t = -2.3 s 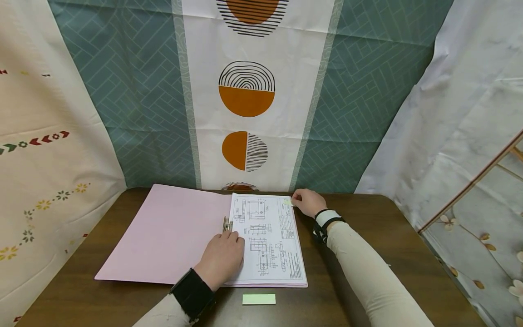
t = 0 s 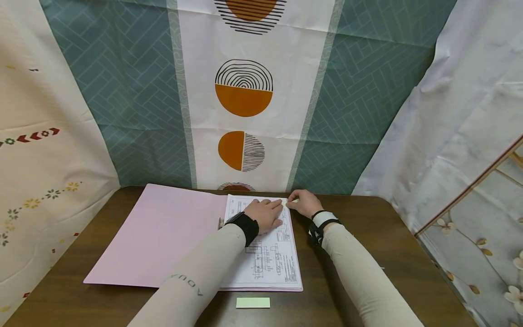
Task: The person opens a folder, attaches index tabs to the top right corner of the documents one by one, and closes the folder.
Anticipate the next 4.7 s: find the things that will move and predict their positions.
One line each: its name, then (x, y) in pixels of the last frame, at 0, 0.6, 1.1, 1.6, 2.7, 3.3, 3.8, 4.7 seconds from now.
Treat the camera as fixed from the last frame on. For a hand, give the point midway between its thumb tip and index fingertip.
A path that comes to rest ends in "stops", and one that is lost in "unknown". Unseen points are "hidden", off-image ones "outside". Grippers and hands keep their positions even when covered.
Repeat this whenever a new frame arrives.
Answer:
left hand: (280, 214) (281, 213) (282, 214) (283, 213) (272, 244) (267, 273) (267, 282) (262, 278)
right hand: (285, 204) (286, 204) (286, 204) (286, 203) (292, 234) (292, 260) (292, 270) (295, 259)

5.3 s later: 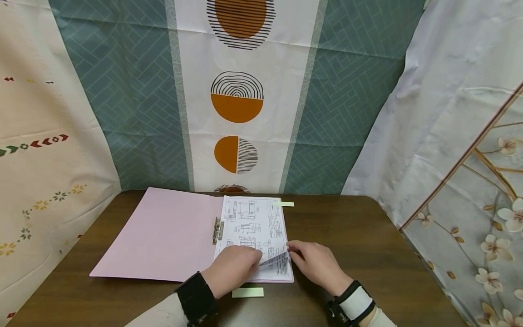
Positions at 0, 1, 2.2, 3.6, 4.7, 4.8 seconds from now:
light green index tab: (284, 203) hidden (199, 167) (178, 198) (173, 197) (173, 197)
technical drawing sheet: (253, 232) (246, 221) (216, 214) (192, 229) (188, 233) (188, 233)
left hand: (254, 270) (228, 248) (199, 253) (227, 249) (224, 252) (223, 252)
right hand: (285, 252) (276, 257) (276, 262) stops

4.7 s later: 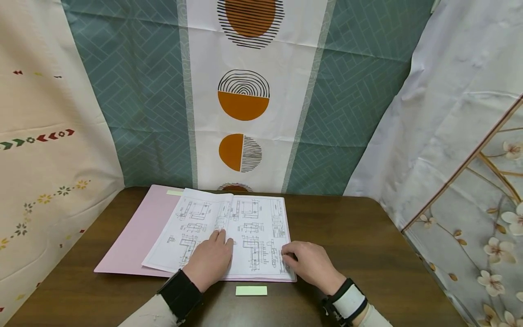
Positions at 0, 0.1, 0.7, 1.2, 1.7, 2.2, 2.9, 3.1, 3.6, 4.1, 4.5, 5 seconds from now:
pad of light green index tabs: (252, 291) (252, 291) (252, 291) (252, 291) (252, 291) (252, 291) (252, 291) (252, 291) (253, 290) (254, 290) (256, 288) (257, 274)
left hand: (227, 249) (227, 249) (229, 248) (244, 262) (247, 288) (241, 294) (240, 294) (241, 293) (240, 294) (242, 292) (245, 291) (247, 276)

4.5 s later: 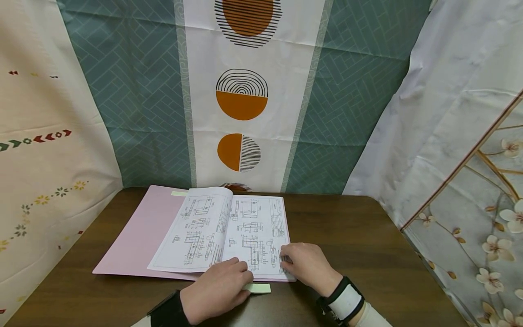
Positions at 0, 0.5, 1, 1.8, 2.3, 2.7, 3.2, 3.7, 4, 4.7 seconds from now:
pad of light green index tabs: (256, 288) (257, 274) (255, 245) (257, 235) (257, 236) (256, 236) (256, 237) (257, 238) (258, 241) (261, 245)
left hand: (244, 291) (246, 276) (244, 248) (247, 241) (248, 240) (248, 240) (248, 242) (249, 243) (251, 245) (252, 248)
right hand: (279, 265) (279, 265) (275, 259) (258, 240) (259, 240) stops

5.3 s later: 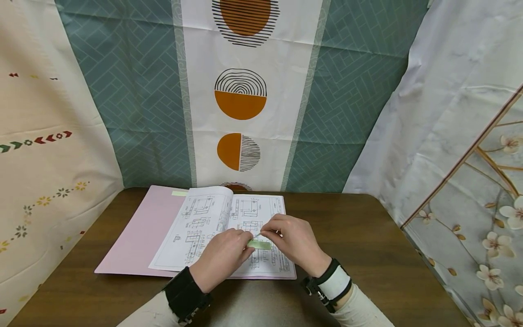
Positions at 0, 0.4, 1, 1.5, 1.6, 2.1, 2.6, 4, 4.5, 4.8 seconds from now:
pad of light green index tabs: (258, 244) (252, 243) (252, 264) (255, 282) (255, 283) (254, 286) stops
light green index tab: (257, 235) (257, 231) (262, 227) (263, 228) (262, 229) (262, 231) (262, 231) (285, 213) (282, 203) (281, 200)
left hand: (249, 249) (245, 248) (242, 267) (245, 284) (245, 286) (243, 289) (242, 290) (242, 262) stops
right hand: (260, 235) (262, 231) (266, 228) (265, 229) (265, 229) (265, 231) (264, 232) (286, 213) (285, 203) (284, 199)

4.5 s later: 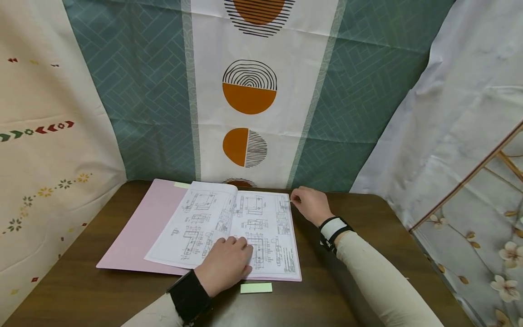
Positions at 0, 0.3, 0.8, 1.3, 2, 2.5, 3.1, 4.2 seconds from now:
left hand: (247, 262) (248, 261) (248, 260) (249, 260) (249, 261) (249, 260) (250, 260) (281, 208)

